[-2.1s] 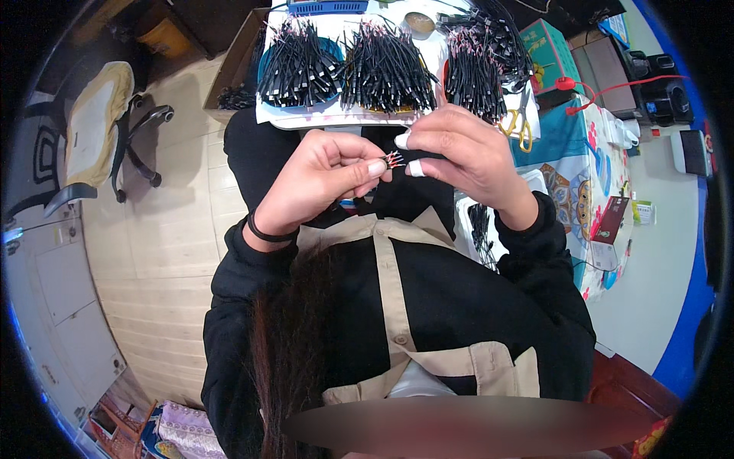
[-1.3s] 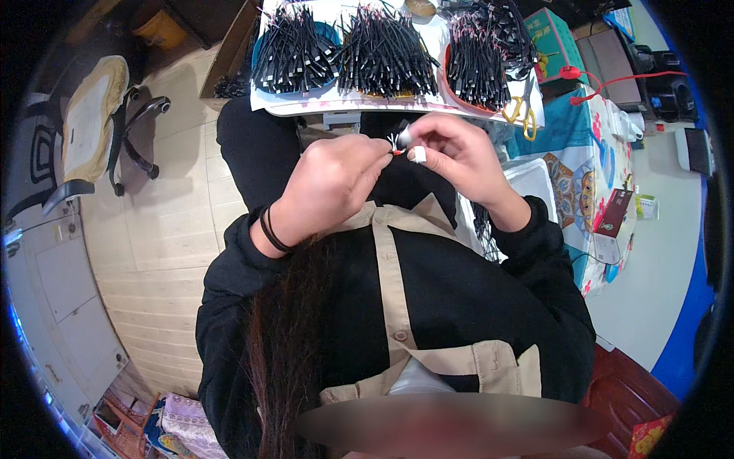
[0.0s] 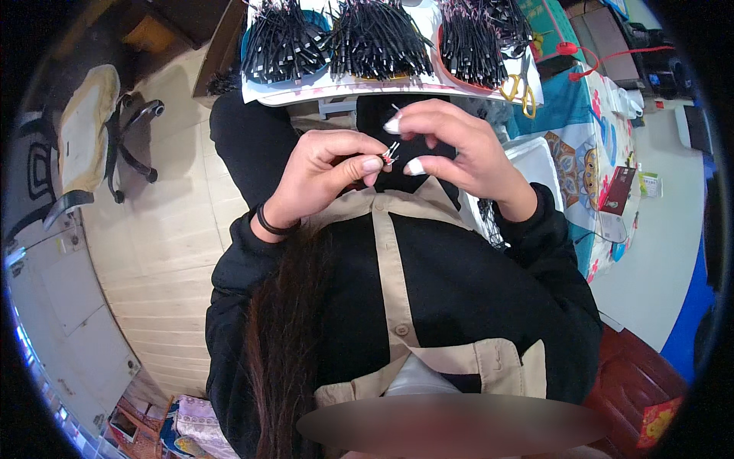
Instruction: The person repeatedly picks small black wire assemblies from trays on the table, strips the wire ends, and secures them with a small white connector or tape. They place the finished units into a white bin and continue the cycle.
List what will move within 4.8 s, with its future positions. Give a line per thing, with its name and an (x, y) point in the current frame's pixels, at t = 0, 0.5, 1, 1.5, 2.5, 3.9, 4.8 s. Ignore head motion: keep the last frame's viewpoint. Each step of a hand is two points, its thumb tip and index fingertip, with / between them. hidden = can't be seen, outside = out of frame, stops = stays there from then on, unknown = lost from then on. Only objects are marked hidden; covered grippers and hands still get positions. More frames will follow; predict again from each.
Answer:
black cable bundle with stripped ends: (389, 155) (403, 140) (365, 120) (356, 140) (376, 138) (377, 72) outside
left hand: (380, 161)/(388, 158) (391, 154)/(397, 147) (344, 142)/(355, 130) (342, 144)/(351, 132) (369, 139)/(374, 130) (361, 73)/(370, 67) outside
right hand: (412, 158)/(406, 138) (414, 144)/(408, 135) (428, 114)/(423, 106) (386, 135)/(377, 110) (397, 139)/(397, 127) (402, 82)/(393, 70) (422, 88)/(413, 75)

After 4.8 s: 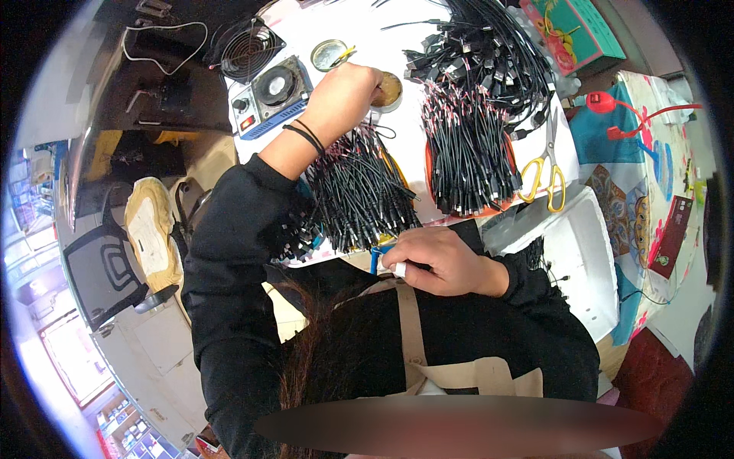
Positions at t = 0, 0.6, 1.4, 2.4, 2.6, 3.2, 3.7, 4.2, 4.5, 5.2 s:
black cable bundle with stripped ends: (380, 92) (388, 85) (259, 91) (251, 88) (198, 135) (464, 364) (567, 240) hidden hidden hidden
left hand: (372, 90)/(372, 90) (385, 84)/(380, 79) (258, 94)/(256, 89) (248, 92)/(246, 90) (191, 143)/(185, 133) (432, 406)/(444, 369) (343, 280)/(347, 268) (260, 213)/(253, 214) (248, 217)/(242, 215) (244, 223)/(241, 221)
right hand: (401, 268)/(387, 263) (405, 272)/(393, 264) (397, 281)/(385, 273) (401, 281)/(389, 274) (401, 300)/(388, 295) (463, 383)/(468, 354) (560, 262)/(563, 258) (571, 216)/(568, 199) outside outside

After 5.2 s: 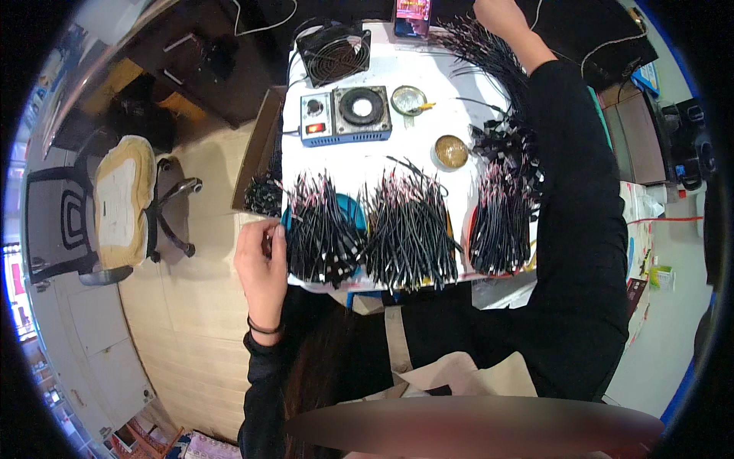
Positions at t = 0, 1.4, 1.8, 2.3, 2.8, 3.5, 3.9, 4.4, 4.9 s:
black cable bundle with stripped ends: hidden (288, 239) (293, 229) (271, 258) (342, 283) (360, 275) (402, 308) (415, 335) (413, 359)
left hand: (279, 230)/(276, 227) (292, 236)/(286, 235) (292, 225)/(293, 226) (261, 248)/(263, 238) (339, 280)/(356, 284) (358, 268)/(376, 269) (396, 306)/(418, 302) (410, 338)/(426, 331) (403, 358)/(416, 367)
right hand: outside (356, 246)/(361, 237) (344, 260)/(347, 251) (453, 234)/(452, 225) (435, 198)/(442, 196) (434, 227)/(438, 225) (406, 325)/(417, 317) (432, 337)/(430, 325) (429, 356)/(422, 344)

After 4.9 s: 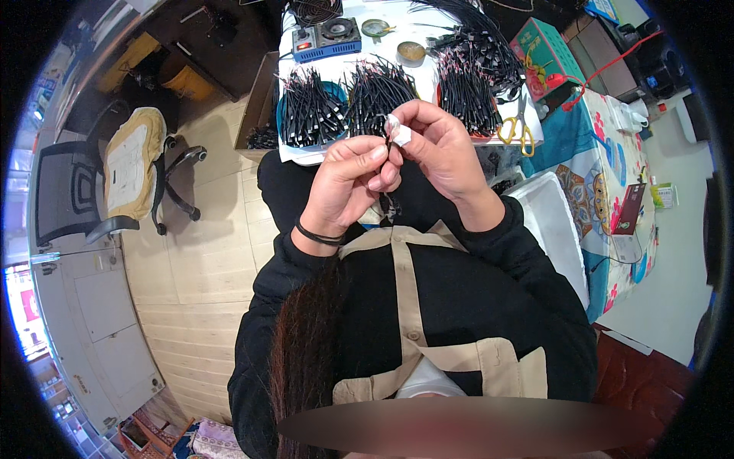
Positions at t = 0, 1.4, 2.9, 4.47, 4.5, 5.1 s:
black cable bundle with stripped ends: (388, 145) (414, 135) (394, 136) (415, 147) (414, 148) (397, 127)
left hand: (378, 146)/(394, 158) (411, 139)/(421, 137) (391, 140)/(403, 137) (411, 152)/(422, 159) (411, 152)/(422, 159) (395, 128)/(408, 134)
right hand: (400, 131)/(392, 127) (481, 76)/(483, 76) (467, 40)/(468, 38) (431, 133)/(417, 126) (429, 133)/(416, 128) (500, 40)/(504, 44)

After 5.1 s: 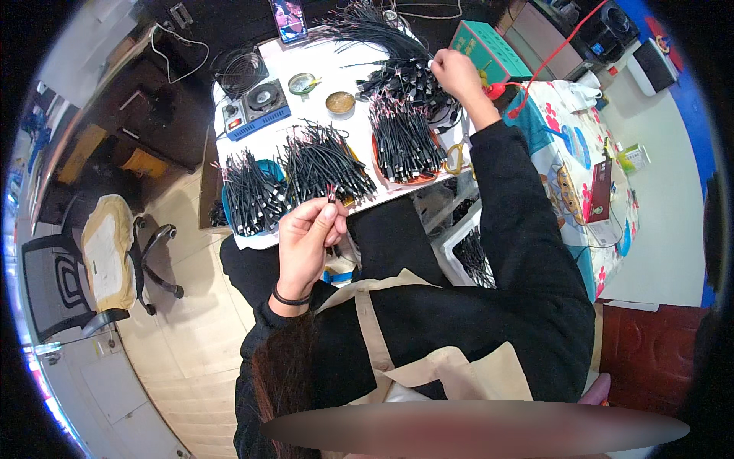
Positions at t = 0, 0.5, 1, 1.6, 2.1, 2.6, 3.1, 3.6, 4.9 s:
black cable bundle with stripped ends: (333, 204) (272, 176) (287, 238) (320, 241) (327, 248) (322, 243) (334, 260) (349, 266) (358, 276)
left hand: (331, 206)/(345, 209) (260, 169)/(284, 168) (288, 243)/(304, 238) (314, 245)/(325, 232) (320, 250)/(328, 238) (316, 247)/(328, 247) (331, 268)/(343, 271) (346, 274)/(358, 271) (356, 282)/(367, 280)
right hand: (430, 63)/(435, 65) (343, 249)/(352, 242) (337, 183)/(325, 173) (336, 247)/(341, 242) (341, 246)/(346, 239) (332, 244)/(335, 243) (348, 251)/(342, 255) (361, 266)/(354, 260) (357, 266)/(347, 251)

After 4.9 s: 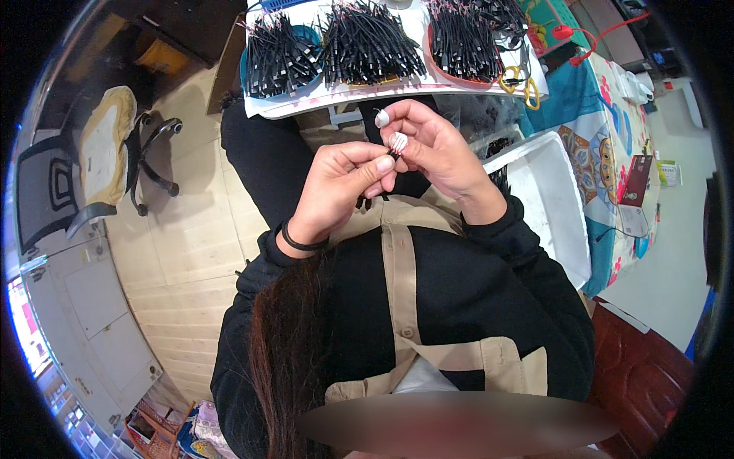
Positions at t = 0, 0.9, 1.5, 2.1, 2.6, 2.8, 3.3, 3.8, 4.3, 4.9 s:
black cable bundle with stripped ends: (392, 155) (388, 159) (402, 172) (404, 158) (391, 167) (388, 170) (377, 167) (394, 176) stops
left hand: (388, 162)/(401, 164) (386, 166)/(393, 171) (396, 178)/(401, 187) (398, 168)/(402, 168) (386, 174)/(389, 171) (381, 173)/(390, 176) (367, 170)/(378, 158) (385, 180)/(391, 170) (388, 178)/(398, 167) (379, 176)/(394, 168)
right hand: (395, 139)/(383, 123) (442, 104)/(433, 111) (423, 166)/(421, 153) (424, 160)/(419, 144) (411, 167)/(401, 148) (407, 173)/(397, 154) (420, 167)/(413, 145) (401, 168)/(395, 169) (413, 176)/(412, 164) (409, 178)/(414, 161)

